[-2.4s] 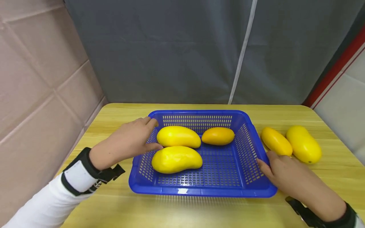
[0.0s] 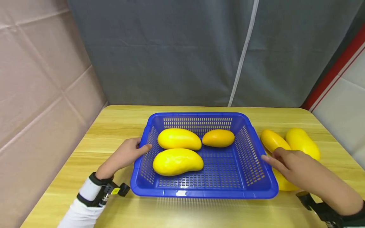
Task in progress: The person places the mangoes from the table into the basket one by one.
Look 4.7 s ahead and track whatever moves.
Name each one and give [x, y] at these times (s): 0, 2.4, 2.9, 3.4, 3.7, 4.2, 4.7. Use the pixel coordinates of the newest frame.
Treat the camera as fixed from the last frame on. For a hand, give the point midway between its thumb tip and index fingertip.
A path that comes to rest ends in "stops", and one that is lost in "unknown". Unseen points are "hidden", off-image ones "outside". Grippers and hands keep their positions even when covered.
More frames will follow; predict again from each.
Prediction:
large yellow mango: [303, 142] [300, 146] [302, 145] [296, 136] [286, 132] [245, 139] [234, 142]
right hand: [270, 163] [309, 147] [312, 148] [306, 140] [294, 138] [255, 139] [241, 141]

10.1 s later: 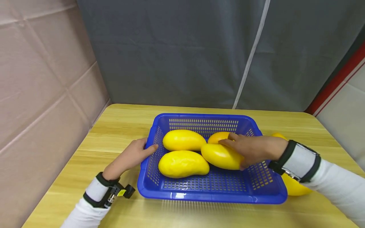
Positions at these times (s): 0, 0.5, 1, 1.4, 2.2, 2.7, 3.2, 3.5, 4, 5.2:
small orange-yellow mango: [278, 136] [278, 136] [278, 136] [278, 136] [278, 136] [281, 148] [279, 150] [277, 149] [276, 149] [275, 133]
right hand: [229, 157] [231, 149] [246, 138] [264, 132] [281, 148] [284, 153] [277, 153] [275, 153] [274, 153] [275, 136]

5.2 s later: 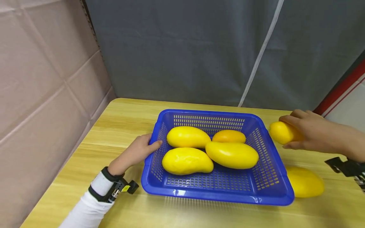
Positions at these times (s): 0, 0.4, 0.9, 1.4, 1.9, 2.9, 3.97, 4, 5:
small orange-yellow mango: [285, 133] [269, 140] [252, 150] [232, 155] [217, 161] [193, 171] [173, 173] [173, 173] [179, 176]
right hand: [283, 136] [268, 144] [248, 154] [228, 159] [215, 166] [192, 177] [168, 174] [168, 174] [173, 169]

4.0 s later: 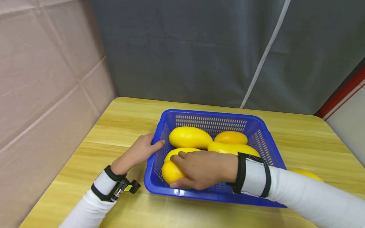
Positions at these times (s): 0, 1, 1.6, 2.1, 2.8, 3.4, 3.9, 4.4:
right hand: [170, 174] [175, 169] [197, 162] [230, 149] [273, 143] [291, 145] [295, 165] [296, 179]

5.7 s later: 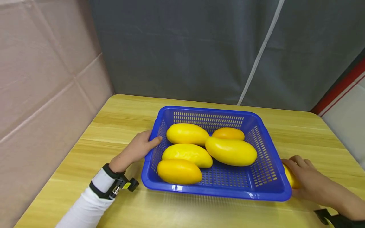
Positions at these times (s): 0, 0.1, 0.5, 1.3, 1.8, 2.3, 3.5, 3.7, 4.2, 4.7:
long golden-yellow mango: [293, 177] [294, 175] [298, 166] [299, 147] [282, 143] [263, 145] [230, 167] [228, 167] [228, 171] [228, 176]
right hand: [283, 179] [285, 178] [303, 169] [301, 151] [286, 147] [262, 149] [227, 170] [226, 171] [225, 173] [224, 174]

